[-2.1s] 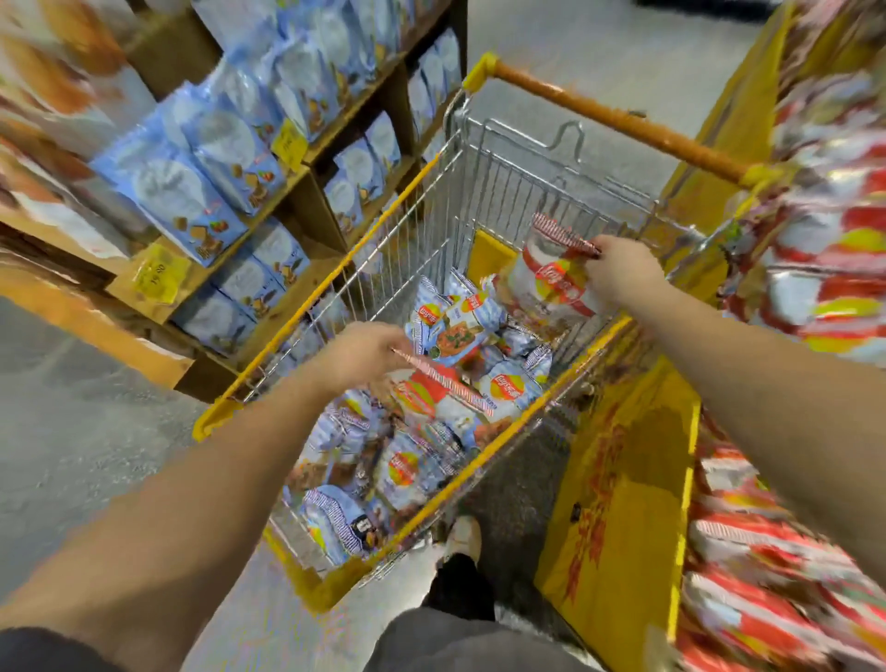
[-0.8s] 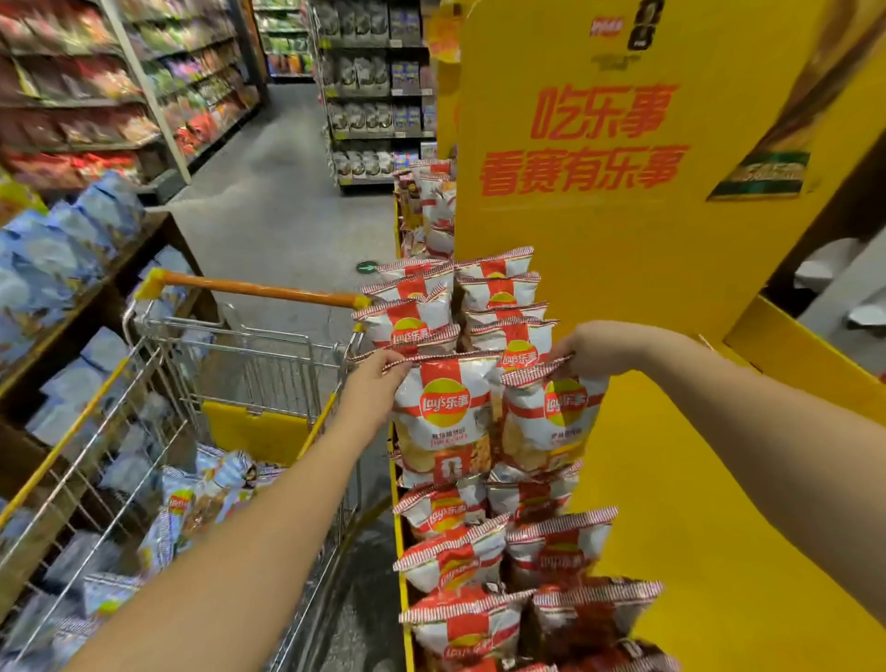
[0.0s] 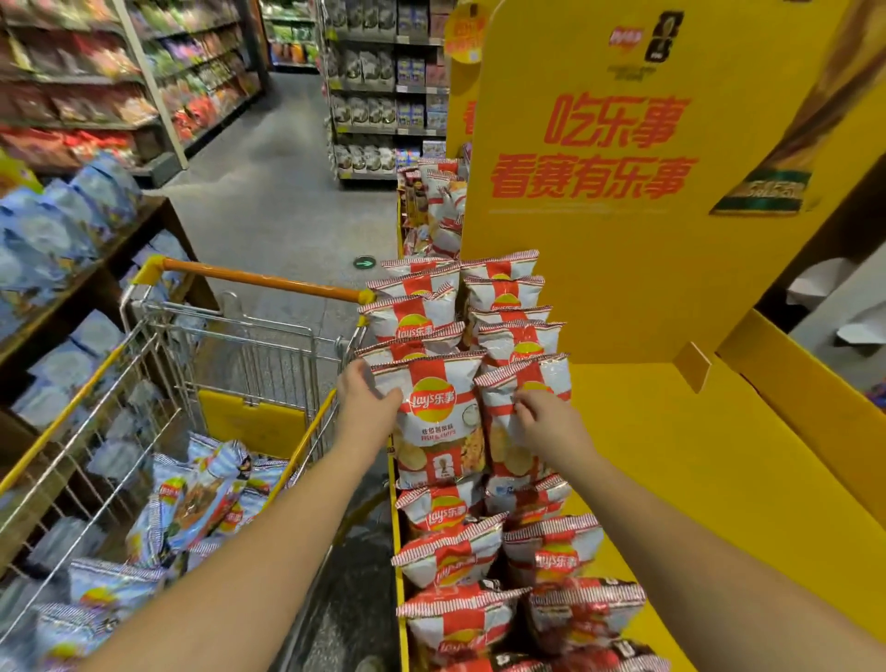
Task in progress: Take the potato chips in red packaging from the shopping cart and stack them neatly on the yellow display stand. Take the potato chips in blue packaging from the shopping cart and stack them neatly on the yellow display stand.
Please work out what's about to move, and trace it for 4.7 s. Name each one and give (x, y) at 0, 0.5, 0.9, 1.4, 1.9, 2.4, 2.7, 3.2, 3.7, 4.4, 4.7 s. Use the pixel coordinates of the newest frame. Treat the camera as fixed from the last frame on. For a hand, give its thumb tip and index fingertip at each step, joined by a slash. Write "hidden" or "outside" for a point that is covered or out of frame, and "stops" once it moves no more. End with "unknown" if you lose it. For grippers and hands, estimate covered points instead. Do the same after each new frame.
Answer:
red and white chip bag: (523, 409) (531, 434) stops
blue chip bag: outside outside outside outside outside outside outside (596, 621) (727, 494) (685, 386) (633, 370)
blue chip bag: outside outside outside outside outside outside (3, 659) outside (871, 573) (776, 407) (706, 378)
left hand: (402, 386)/(367, 359) (322, 508)/(320, 500) (55, 652)/(61, 651) outside outside/(13, 664) outside outside (714, 551)/(617, 426) (845, 490)/(836, 431) (718, 370)/(713, 324) (645, 341)/(650, 329)
right hand: (519, 403)/(514, 400) (399, 494)/(391, 480) (171, 642)/(165, 646) outside outside outside/(81, 630) (89, 643)/(133, 540) (792, 654)/(712, 509) outside/(859, 462) (800, 390)/(790, 377) (724, 360)/(709, 353)

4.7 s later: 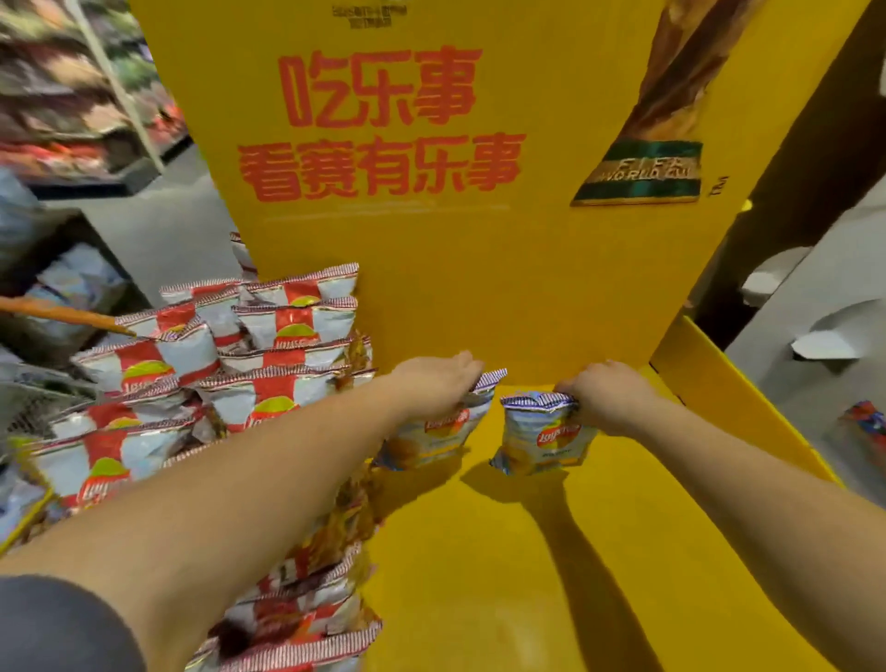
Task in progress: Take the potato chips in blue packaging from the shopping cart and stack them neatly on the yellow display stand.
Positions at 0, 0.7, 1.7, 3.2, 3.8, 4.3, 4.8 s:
blue chip bag: (436, 427) (431, 389) (422, 379) hidden hidden hidden hidden
blue chip bag: (544, 434) (487, 396) (472, 382) hidden hidden hidden hidden
left hand: (455, 387)/(470, 368) (427, 352)/(439, 340) (408, 369)/(405, 345) outside outside outside outside
right hand: (573, 407)/(562, 395) (506, 375)/(496, 363) (486, 373)/(481, 358) outside outside outside outside

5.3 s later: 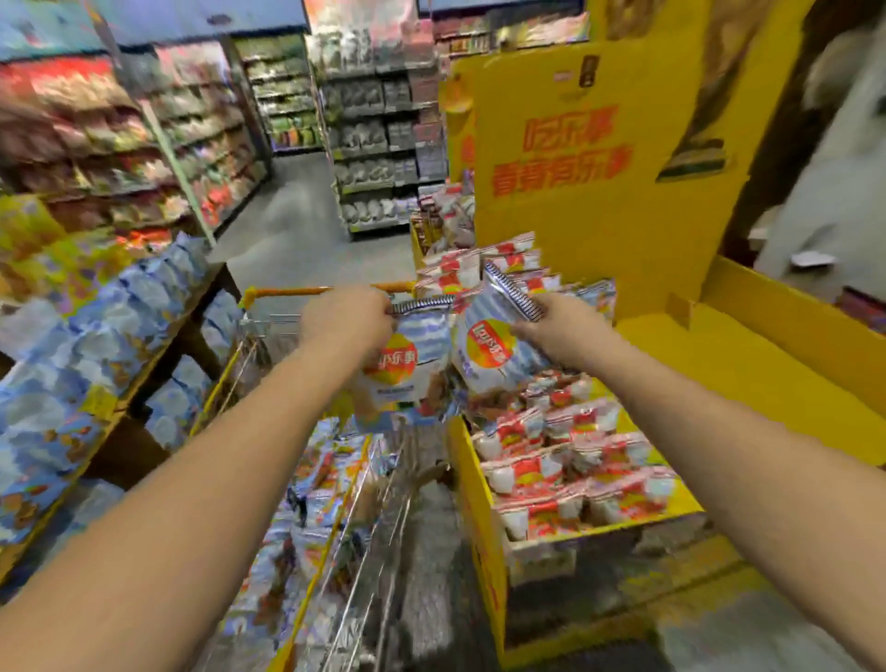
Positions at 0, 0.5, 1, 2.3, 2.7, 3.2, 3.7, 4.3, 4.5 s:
blue chip bag: (401, 367) (693, 322) (671, 310) (586, 325) (584, 323) (575, 319) stops
blue chip bag: (494, 346) (769, 327) (752, 339) (613, 326) (610, 328) (613, 320) stops
left hand: (391, 316)/(380, 313) (675, 281)/(656, 285) (648, 279)/(646, 286) (571, 309)/(564, 310) (580, 312)/(567, 292) (626, 276)/(612, 274) (481, 418)/(487, 416) (269, 575)/(282, 576) (239, 563)/(247, 568)
right hand: (512, 324)/(522, 313) (799, 298)/(811, 295) (768, 300)/(762, 293) (623, 294)/(624, 296) (617, 301)/(611, 285) (641, 277)/(633, 273) (539, 401)/(538, 399) (331, 500)/(335, 509) (297, 493)/(308, 501)

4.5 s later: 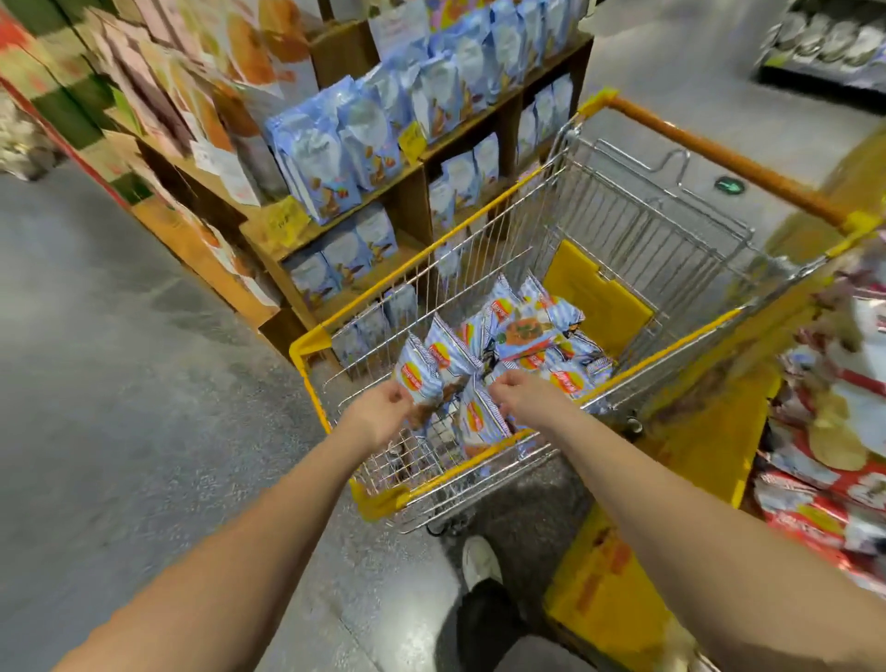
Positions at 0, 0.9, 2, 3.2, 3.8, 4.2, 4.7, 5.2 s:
blue chip bag: (418, 374) (417, 375) (550, 361) outside outside outside outside outside
blue chip bag: (479, 418) (469, 419) (578, 429) outside outside outside outside outside
left hand: (407, 399)/(410, 407) (394, 368)/(408, 355) (592, 223)/(542, 228) outside outside outside outside outside
right hand: (490, 384)/(494, 396) (478, 407)/(486, 401) (657, 389)/(634, 318) outside outside outside outside outside

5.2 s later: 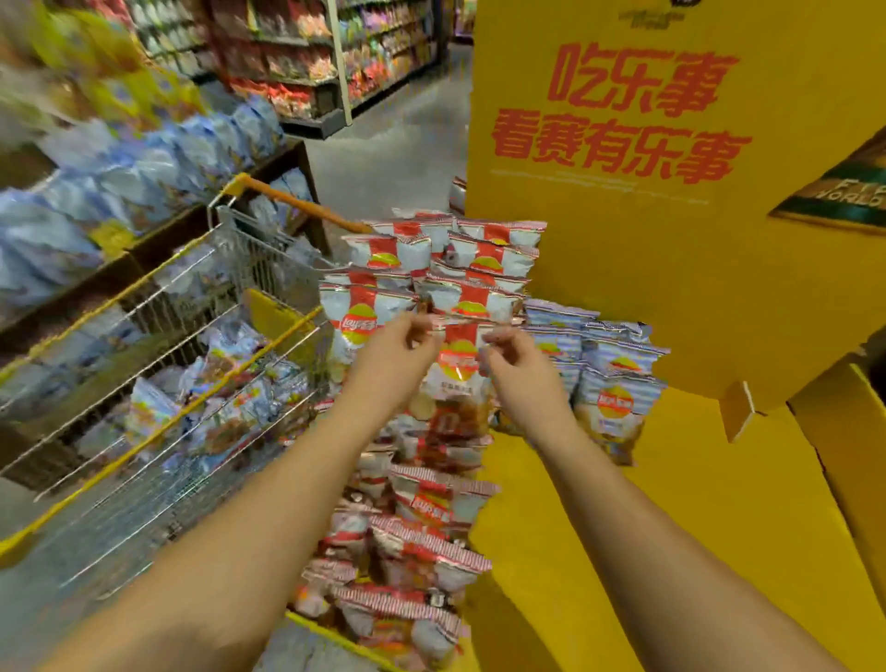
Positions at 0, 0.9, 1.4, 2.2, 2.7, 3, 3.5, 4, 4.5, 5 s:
blue chip bag: hidden outside (106, 386) (145, 409) (42, 383) outside outside (469, 419) (595, 434) (549, 429)
blue chip bag: hidden (222, 405) (222, 405) (217, 408) (150, 380) (37, 341) (213, 381) (650, 475) (680, 506) (601, 456)
left hand: (441, 335)/(437, 330) outside (92, 396)/(96, 394) (124, 404)/(139, 401) (26, 370)/(13, 377) outside outside (489, 347)/(463, 333) (595, 400)/(587, 398) (556, 407)/(540, 391)
right hand: (479, 348)/(479, 345) (62, 443)/(66, 448) (231, 359)/(236, 364) (226, 395)/(234, 383) (147, 354)/(174, 354) (32, 307)/(84, 306) (166, 340)/(240, 290) (643, 441)/(669, 399) (688, 475)/(688, 462) (599, 433)/(605, 428)

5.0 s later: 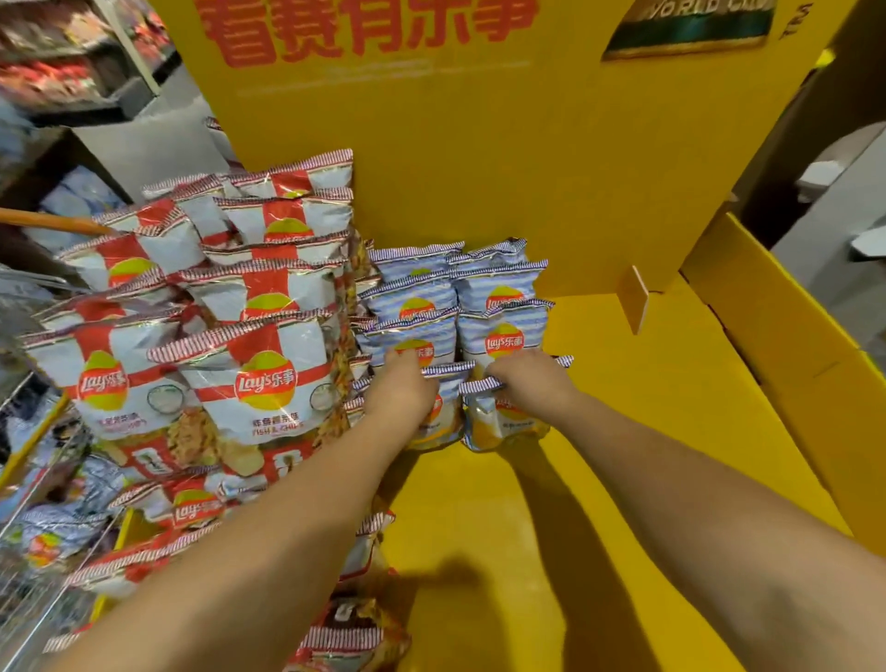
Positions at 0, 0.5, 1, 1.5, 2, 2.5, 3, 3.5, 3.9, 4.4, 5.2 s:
blue chip bag: (433, 409) (427, 405) (389, 421) (389, 421) hidden hidden hidden hidden hidden hidden hidden
blue chip bag: (508, 407) (502, 401) (524, 388) (524, 388) hidden hidden hidden hidden hidden hidden hidden
blue chip bag: outside outside outside outside outside outside (6, 517) (10, 529) outside outside outside
blue chip bag: (36, 457) (36, 457) (36, 457) (36, 457) (36, 457) (36, 457) (36, 456) (33, 456) outside outside outside
left hand: (433, 379)/(412, 365) (433, 385)/(415, 345) (258, 410)/(259, 389) outside outside outside outside outside outside outside outside
right hand: (491, 390)/(497, 382) (488, 371)/(509, 328) (333, 395)/(339, 379) outside outside outside (59, 405)/(98, 416) (30, 412)/(96, 420) outside outside outside/(16, 599)

